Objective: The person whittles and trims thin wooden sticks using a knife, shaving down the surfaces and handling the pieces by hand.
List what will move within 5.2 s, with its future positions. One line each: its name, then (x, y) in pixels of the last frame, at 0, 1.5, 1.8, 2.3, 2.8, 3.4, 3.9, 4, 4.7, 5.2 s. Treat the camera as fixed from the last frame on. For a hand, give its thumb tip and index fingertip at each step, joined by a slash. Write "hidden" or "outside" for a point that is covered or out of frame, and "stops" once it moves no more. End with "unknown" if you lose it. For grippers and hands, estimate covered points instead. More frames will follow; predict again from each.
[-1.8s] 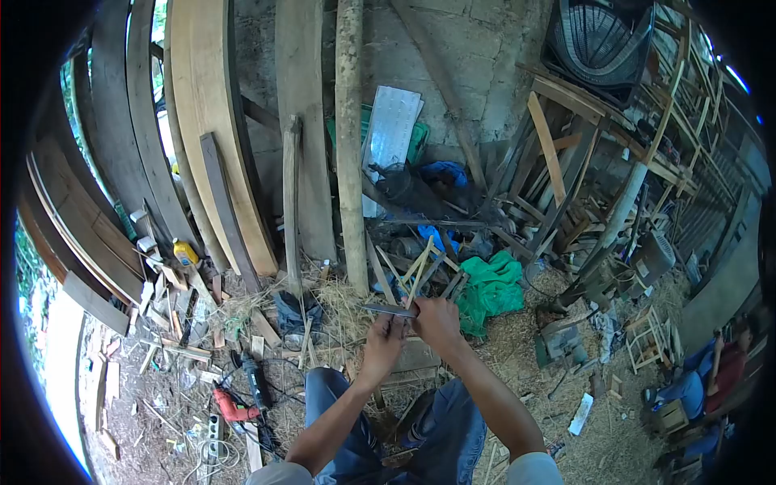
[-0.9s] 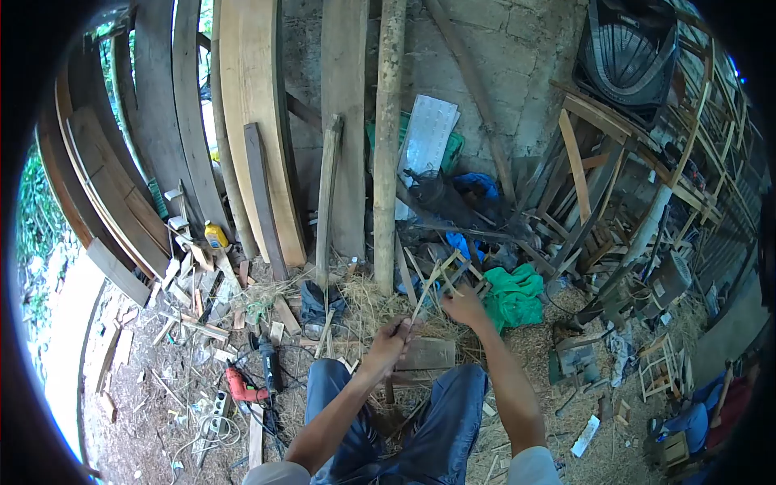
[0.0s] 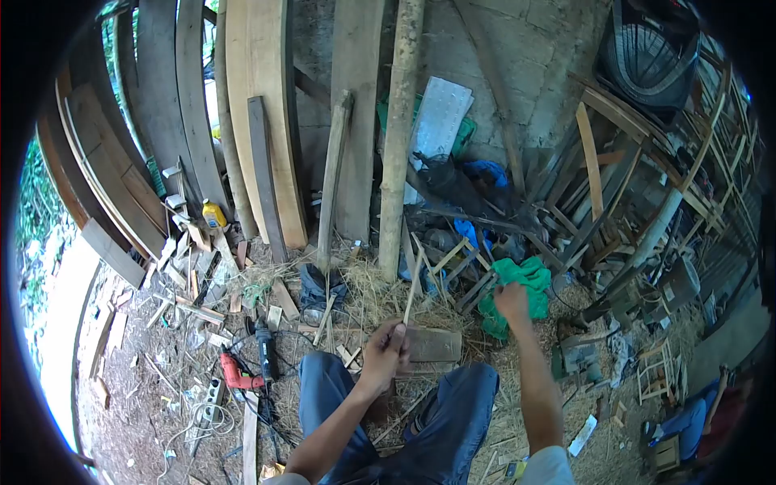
knife with steel blade: hidden (424, 304) (424, 304) (416, 315) (426, 306) (408, 346) (419, 345) stops
thin wooden stick: (411, 295) (429, 295) (429, 293) (435, 287) (429, 296) (401, 337) (422, 334) stops
left hand: (404, 326)/(414, 327) (415, 332)/(421, 345) (416, 336)/(421, 349) (421, 325)/(423, 339) (419, 333)/(424, 350) (387, 341)/(379, 344) (423, 323)/(420, 320) (419, 327)/(416, 323) (414, 323)/(411, 319) (419, 332)/(416, 327)
right hand: (496, 286)/(503, 295) (442, 304)/(444, 306) (438, 312)/(439, 313) (431, 318)/(436, 319) (447, 301)/(448, 304) (408, 357)/(413, 353) (420, 352)/(424, 357) (417, 352)/(421, 359) (413, 351)/(418, 347) (417, 366)/(422, 364)

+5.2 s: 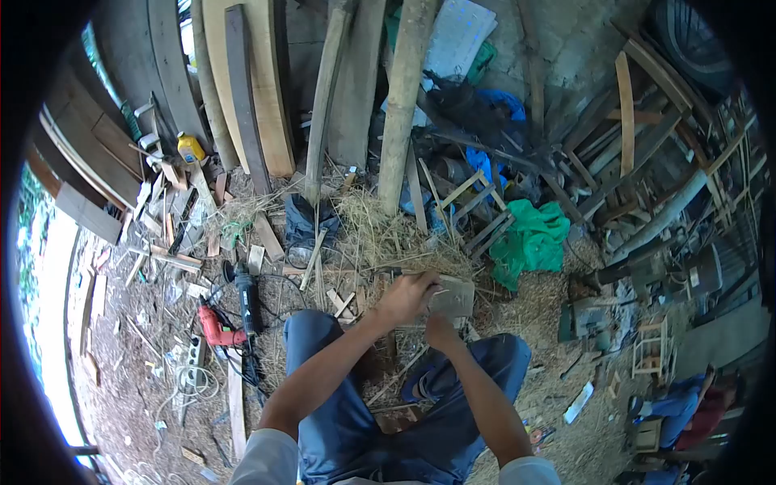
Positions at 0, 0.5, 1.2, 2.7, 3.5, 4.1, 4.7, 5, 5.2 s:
knife with steel blade: (423, 303) (420, 304) (416, 309) (405, 347) (408, 357) (432, 348) (454, 339) (418, 345) (501, 293)
thin wooden stick: (436, 291) (425, 289) (433, 295) (440, 316) (440, 317) (446, 353) (442, 337) (444, 327) (451, 345)
left hand: (436, 289)/(432, 282) (429, 282)/(426, 275) (434, 293)/(429, 288) (413, 361)/(420, 364) (407, 367)/(423, 371) (415, 389)/(424, 398) (418, 368)/(431, 380) (424, 373)/(428, 375) (426, 387)/(429, 385)
right hand: (423, 323)/(428, 320) (417, 321)/(421, 322) (409, 330)/(414, 323) (427, 341)/(434, 340) (430, 353)/(435, 351) (514, 279)/(516, 287) (457, 343)/(463, 350) (459, 338)/(460, 340) (516, 287)/(517, 294)

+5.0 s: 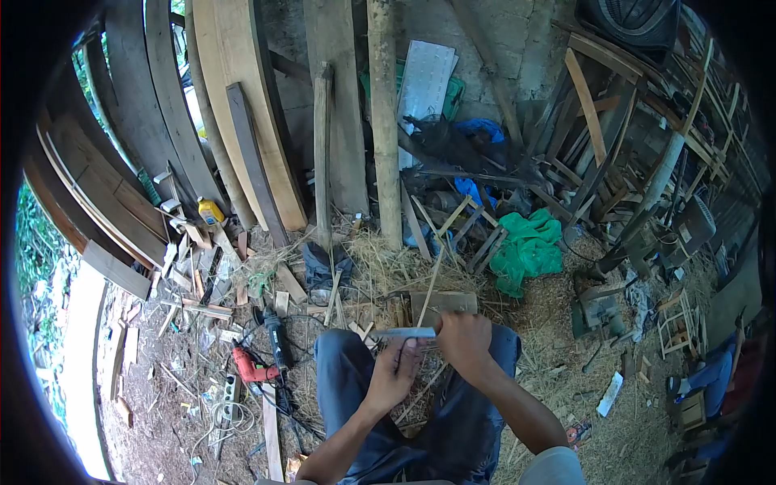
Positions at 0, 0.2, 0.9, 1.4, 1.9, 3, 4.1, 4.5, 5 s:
knife with steel blade: (413, 332) (480, 283) (446, 311) (463, 267) (416, 330) (505, 261) (434, 318) (412, 333) (422, 326)
thin wooden stick: (424, 307) (435, 322) (401, 312) (429, 299) (445, 292) (454, 299) (426, 305) (436, 293) (430, 297)
left hand: (414, 344)/(420, 349) (418, 357)/(424, 360) (400, 319)/(405, 306) (402, 333)/(411, 338) (428, 343)/(432, 339) (425, 347)/(436, 349) (408, 344)/(422, 334) (416, 338)/(427, 345) (413, 340)/(423, 351)
right hand: (447, 322)/(448, 324) (491, 276)/(494, 282) (447, 319)/(447, 309) (471, 271)/(464, 255) (431, 322)/(440, 325) (463, 283)/(456, 287) (485, 275)/(491, 279) (431, 320)/(437, 321) (439, 319)/(446, 320)

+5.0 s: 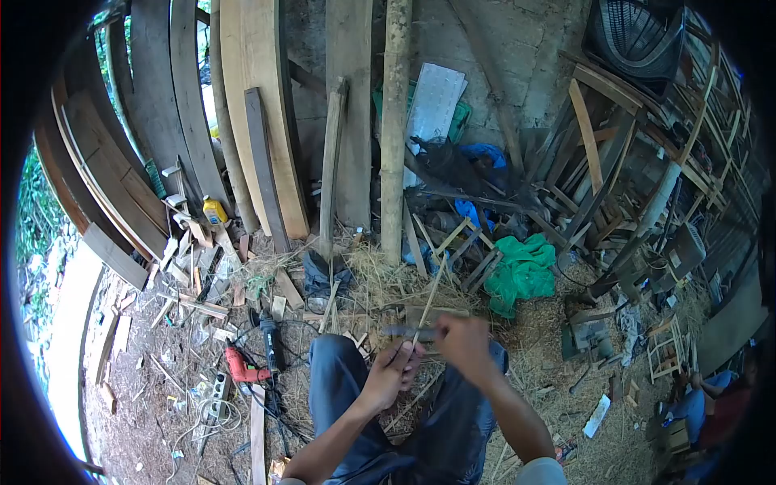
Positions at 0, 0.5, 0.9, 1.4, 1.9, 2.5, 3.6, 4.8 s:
knife with steel blade: (418, 332) (415, 330) (412, 328) (468, 287) (407, 341) (403, 343) (401, 348) (437, 324)
thin wooden stick: (428, 304) (430, 310) (429, 306) (425, 328) (428, 314) (423, 322) (416, 326) (414, 348)
left hand: (410, 343)/(419, 353) (411, 352)/(416, 360) (411, 339)/(415, 346) (401, 360)/(405, 370) (410, 344)/(415, 354) (409, 351)/(414, 363) (402, 357)/(408, 367) (394, 372)/(398, 368)
right hand: (435, 327)/(440, 328) (448, 322)/(452, 323) (432, 317)/(436, 322) (475, 297)/(477, 302) (422, 343)/(425, 344) (424, 340)/(428, 341) (424, 346)/(424, 347) (418, 342)/(417, 346)

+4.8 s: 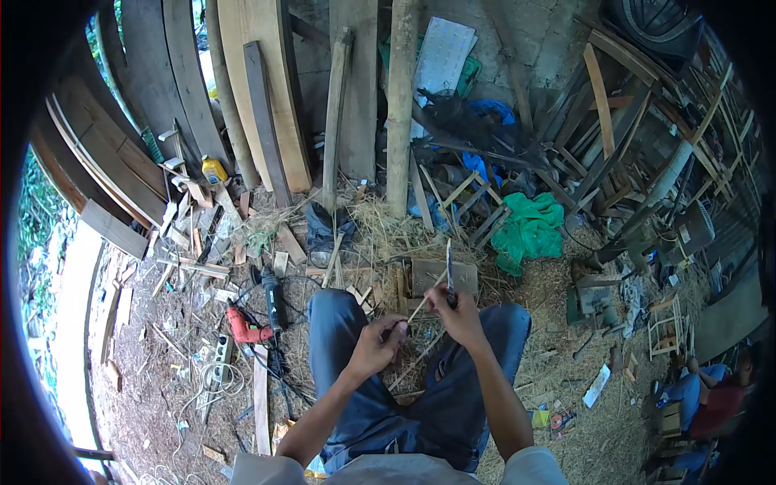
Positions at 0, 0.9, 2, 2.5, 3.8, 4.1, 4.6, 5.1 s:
knife with steel blade: (450, 274) (460, 268) (470, 268) (410, 304) (403, 312) (462, 257) (404, 318) hidden
thin wooden stick: (426, 299) (426, 304) (426, 291) (428, 276) (429, 282) (431, 300) (435, 283) (423, 285)
left hand: (404, 325)/(408, 322) (403, 335)/(409, 330) (408, 325)/(414, 324) (409, 313)/(414, 320) (408, 316)/(418, 322) (403, 330)/(413, 339) (416, 321)/(425, 332) (406, 322)/(415, 332)
right hand: (430, 293)/(429, 297) (473, 275)/(477, 279) (472, 271)/(479, 274) (431, 297)/(436, 298) (426, 306)/(431, 309) (477, 263)/(479, 267) (424, 313)/(434, 315) (452, 287)/(459, 292)

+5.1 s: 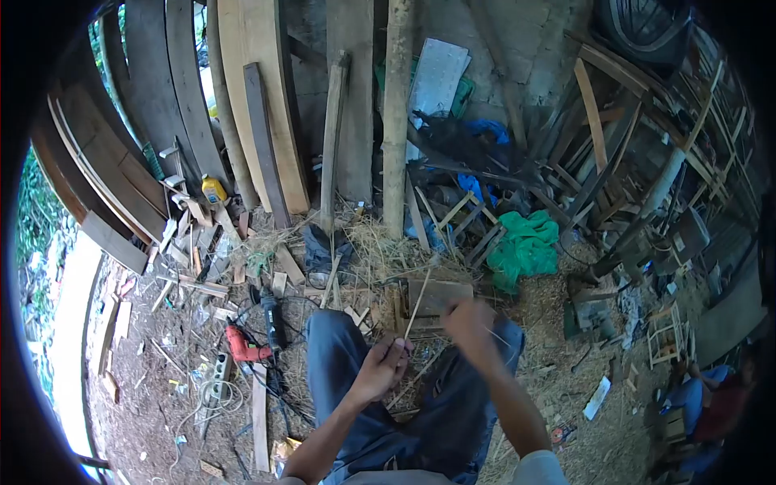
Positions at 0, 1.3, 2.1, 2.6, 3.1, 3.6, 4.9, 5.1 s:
knife with steel blade: hidden (415, 310) (443, 310) (438, 283) (410, 320) (413, 320) stops
thin wooden stick: (417, 306) (418, 305) (393, 296) (403, 331) (424, 281) (432, 282) (427, 285) (443, 281)
left hand: (402, 341)/(411, 351) (404, 336)/(407, 350) (343, 280)/(353, 284) (394, 340)/(400, 353) (409, 328)/(415, 336) (420, 333)/(425, 338) (415, 328)/(412, 328) (421, 334)/(419, 334)
right hand: (446, 307)/(453, 311) (440, 310)/(441, 315) (444, 311)/(443, 306) (449, 291)/(445, 280) (423, 307)/(432, 316) (438, 313)/(441, 316) (448, 307)/(452, 305) (435, 314)/(437, 318)

